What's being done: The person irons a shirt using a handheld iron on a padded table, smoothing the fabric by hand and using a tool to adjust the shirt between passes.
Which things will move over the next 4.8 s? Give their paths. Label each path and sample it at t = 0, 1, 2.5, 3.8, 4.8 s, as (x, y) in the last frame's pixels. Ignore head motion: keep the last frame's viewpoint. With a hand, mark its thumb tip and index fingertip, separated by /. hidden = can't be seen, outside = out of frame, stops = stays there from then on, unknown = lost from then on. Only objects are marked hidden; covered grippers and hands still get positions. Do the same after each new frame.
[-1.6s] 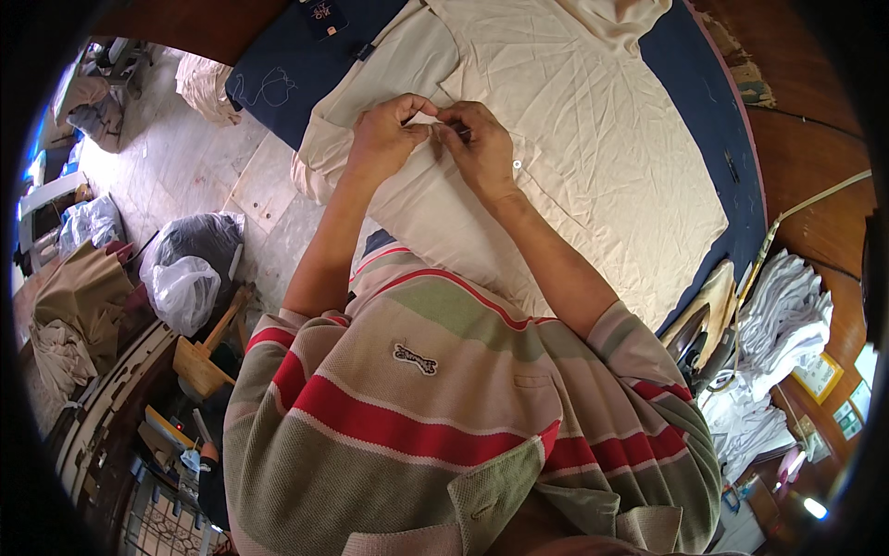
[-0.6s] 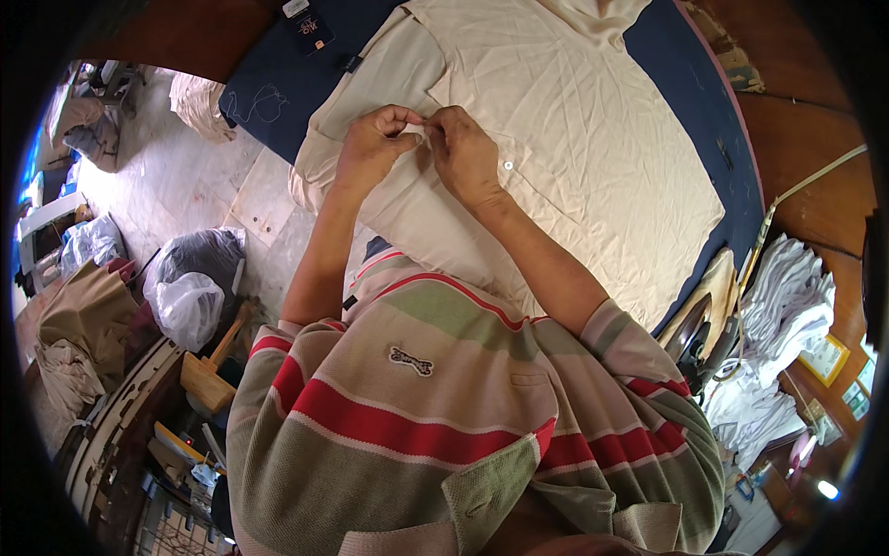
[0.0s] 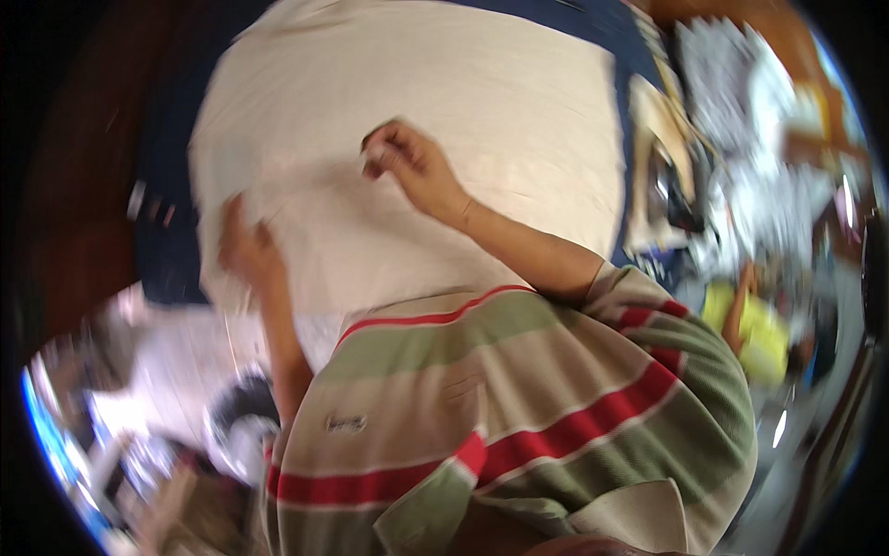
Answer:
steam iron with grey handle: (670, 188) (670, 188) (272, 63) (319, 144) (316, 50)
cream buttoned shirt: (417, 153) (417, 153) (398, 165) (410, 179) (391, 174)
left hand: (260, 224)/(243, 195) (657, 487)/(684, 484) (206, 123)/(202, 134) (201, 133)/(198, 136) (198, 128)/(189, 129)
right hand: (374, 149)/(371, 152) (668, 221)/(677, 210) (206, 63)/(232, 34) (268, 135)/(301, 99) (245, 40)/(270, 19)

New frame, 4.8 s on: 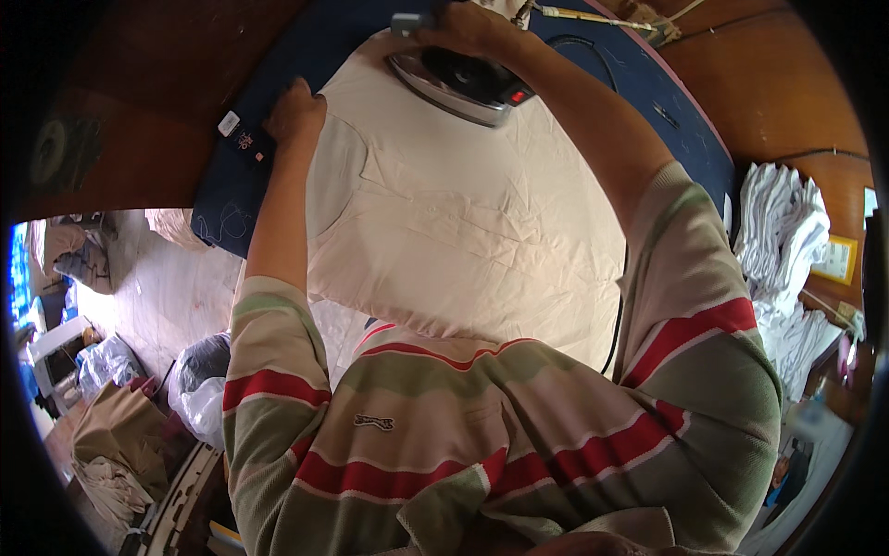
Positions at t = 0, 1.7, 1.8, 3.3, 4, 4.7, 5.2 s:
steam iron with grey handle: (458, 79) (622, 194) (623, 200) (540, 98) (542, 192) (449, 157) (440, 140)
cream buttoned shirt: (465, 215) (490, 217) (490, 217) (490, 217) (490, 217) (490, 217) (486, 211)
left hand: (318, 93)/(308, 89) (510, 47)/(503, 42) (509, 47)/(505, 40) (357, 88)/(354, 60) (337, 80)/(339, 55) (348, 78)/(336, 50) (356, 162)/(347, 160)
right hand: (408, 38)/(430, 29) (632, 168)/(643, 159) (635, 171)/(646, 164) (532, 62)/(546, 53) (533, 186)/(545, 158) (407, 141)/(437, 119) (390, 118)/(420, 95)

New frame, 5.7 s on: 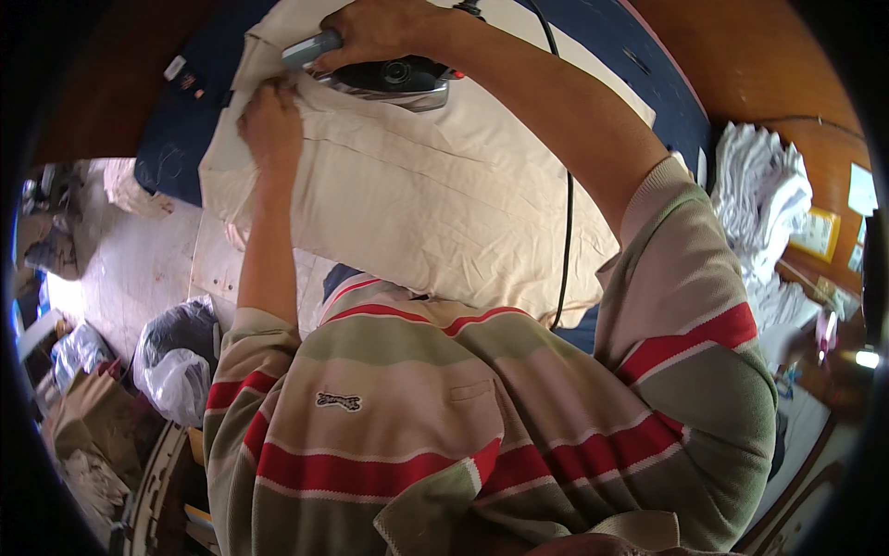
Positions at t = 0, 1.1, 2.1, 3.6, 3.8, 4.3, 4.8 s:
steam iron with grey handle: (378, 76) (610, 206) (356, 23) (342, 15) (323, 17) (296, 35) (291, 48)
cream buttoned shirt: (424, 160) (461, 165) (404, 143) (412, 142) (418, 144) (396, 138) (392, 138)
left hand: (289, 83)/(280, 80) (271, 86)/(261, 86) (259, 111)/(249, 103) (252, 34)/(249, 34) (247, 37)/(243, 38) (197, 172)/(190, 174) (206, 178)/(206, 185)
right hand: (319, 71)/(339, 43) (622, 194)/(629, 179) outside outside outside (243, 19)/outside (263, 44)/(258, 22)

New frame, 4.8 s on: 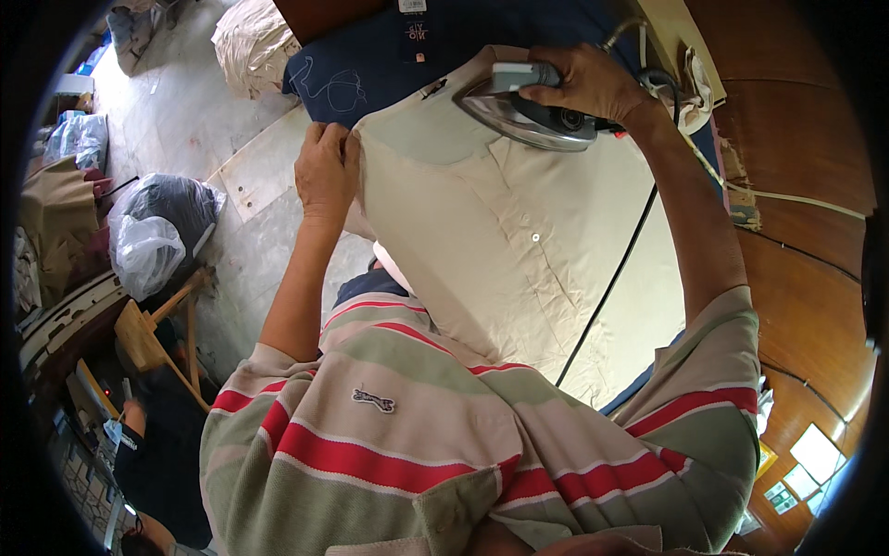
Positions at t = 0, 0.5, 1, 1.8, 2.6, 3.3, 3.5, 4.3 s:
steam iron with grey handle: (532, 114) (468, 128) (553, 142) (556, 184) (607, 194) (581, 182) (585, 188) (508, 170)
left hand: (353, 135)/(346, 141) (349, 135)/(342, 141) (350, 133)/(341, 138) (491, 139)/(507, 118) (502, 202)/(525, 169) (495, 151)/(501, 131) (488, 180)/(498, 156) (549, 301)/(557, 294)
right hand: (521, 90)/(521, 57) (451, 133)/(448, 95) (552, 124)/(562, 97) (560, 185)/(561, 149) (616, 184)/(622, 159) (580, 160)/(592, 134) (587, 168)/(598, 141) (508, 165)/(510, 130)

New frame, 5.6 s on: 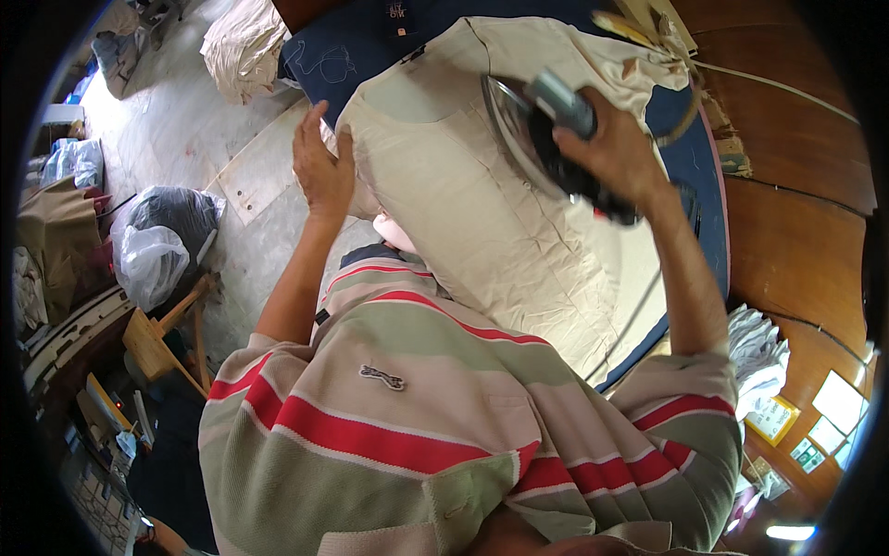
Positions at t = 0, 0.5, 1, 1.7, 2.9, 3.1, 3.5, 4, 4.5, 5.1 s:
steam iron with grey handle: (549, 146) (499, 191) (447, 171) (451, 218) (499, 139) (491, 154) (503, 238) (551, 291) (494, 212) (567, 342)
cream buttoned shirt: (521, 215) (520, 208) (524, 196) (531, 198) (532, 213) stops
left hand: (358, 133)/(343, 112) (362, 103)/(347, 100) (356, 96)/(345, 101) (355, 101)/(343, 108) (353, 101)/(341, 107) (354, 102)/(340, 109) (445, 129)/(446, 102) (473, 142)/(496, 114) (466, 104)/(490, 87) (447, 128)/(455, 120)
right hand: (554, 133)/(571, 108) (501, 167)/(522, 144) (438, 149)/(464, 129) (452, 214)/(475, 186) (526, 145)/(509, 113) (521, 163)/(499, 130) (524, 262)/(527, 223) (559, 287)/(578, 270) (495, 182)/(517, 175) (576, 346)/(589, 325)

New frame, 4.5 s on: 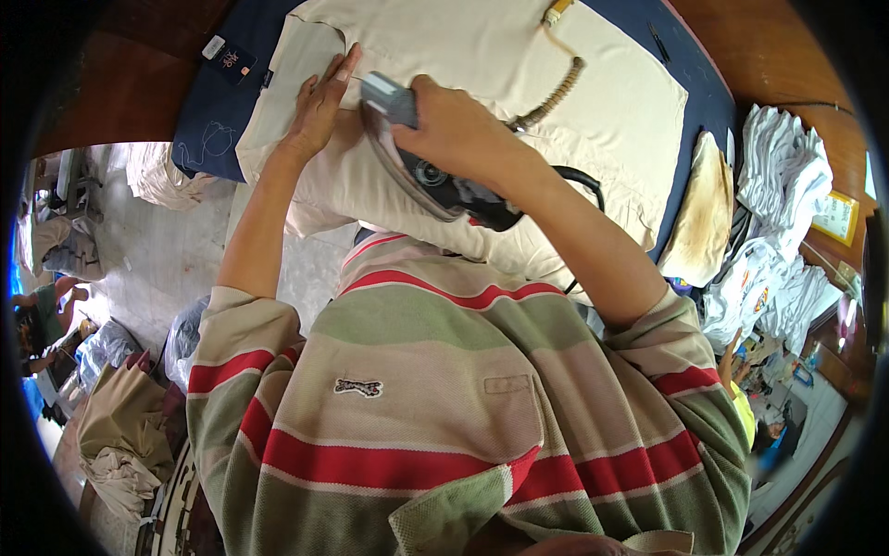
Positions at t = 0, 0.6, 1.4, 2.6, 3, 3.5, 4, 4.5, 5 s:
steam iron with grey handle: (424, 156) (587, 232) (401, 150) (609, 250) (583, 191) (556, 152) (567, 133) (539, 152) (523, 126)
left hand: (344, 78)/(357, 47) (347, 108)/(349, 97) (295, 70)/(304, 56) (337, 101)/(346, 63) (406, 78)/(416, 60) (397, 73)/(391, 66) (394, 75)/(395, 54) (430, 96)/(435, 81) (416, 78)/(415, 70)
right hand: (402, 130)/(425, 107) (598, 232)/(601, 203) (354, 117)/(379, 88) (631, 261)/(628, 229) (597, 192)/(591, 161) (570, 150)/(557, 118) (574, 116)/(567, 89) (555, 154)/(542, 122) (530, 114)/(527, 89)

